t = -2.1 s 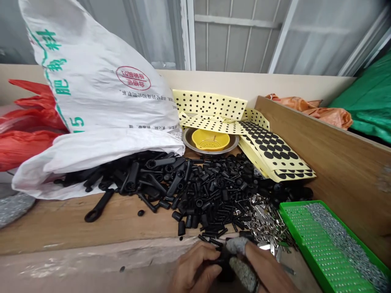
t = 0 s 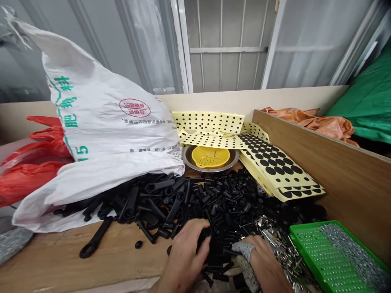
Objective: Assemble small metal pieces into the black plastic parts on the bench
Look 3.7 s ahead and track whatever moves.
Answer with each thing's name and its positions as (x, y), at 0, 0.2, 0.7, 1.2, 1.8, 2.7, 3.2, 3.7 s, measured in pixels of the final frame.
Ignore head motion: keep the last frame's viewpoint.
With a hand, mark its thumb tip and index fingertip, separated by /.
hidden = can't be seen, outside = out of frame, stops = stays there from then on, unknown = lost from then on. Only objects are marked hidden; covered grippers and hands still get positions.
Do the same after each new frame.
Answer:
black plastic cylindrical sleeve: (205, 234) (214, 255) (222, 288) outside outside outside hidden hidden
left hand: (205, 237)/(212, 229) (212, 261)/(221, 248) (221, 292)/(234, 276) outside/(234, 292) outside outside unknown
right hand: (244, 267)/(237, 260) (245, 265)/(238, 270) (250, 286)/outside outside outside outside unknown

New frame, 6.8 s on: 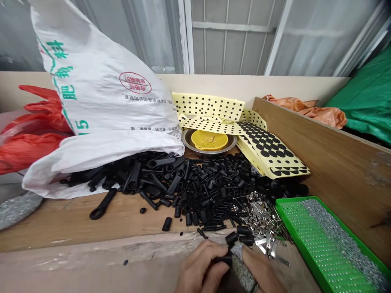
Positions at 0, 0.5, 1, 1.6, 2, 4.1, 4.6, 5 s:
black plastic cylindrical sleeve: (167, 224) (167, 224) (167, 224) (168, 222) (171, 227) (219, 250) hidden hidden
left hand: (223, 265)/(231, 257) (225, 266)/(229, 260) (248, 286)/(245, 274) (166, 223)/(172, 220) (172, 233)/(182, 218) (213, 244)/(218, 245) unknown
right hand: (234, 268)/(219, 258) (235, 276)/(229, 273) unknown

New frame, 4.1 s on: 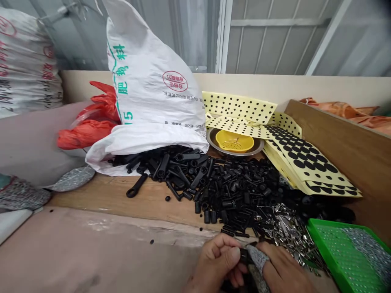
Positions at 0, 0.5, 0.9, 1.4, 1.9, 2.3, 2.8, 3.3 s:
black plastic socket part: hidden hidden hidden (241, 261) (240, 260) (239, 259) (238, 249) (233, 246)

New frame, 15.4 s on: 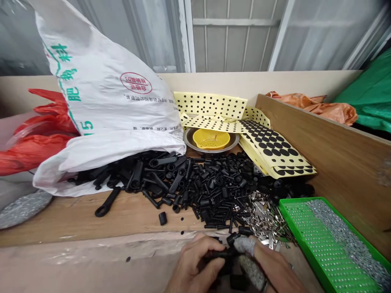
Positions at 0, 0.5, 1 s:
left hand: (221, 259)/(226, 256) (219, 248)/(227, 250) (229, 222)/(231, 228)

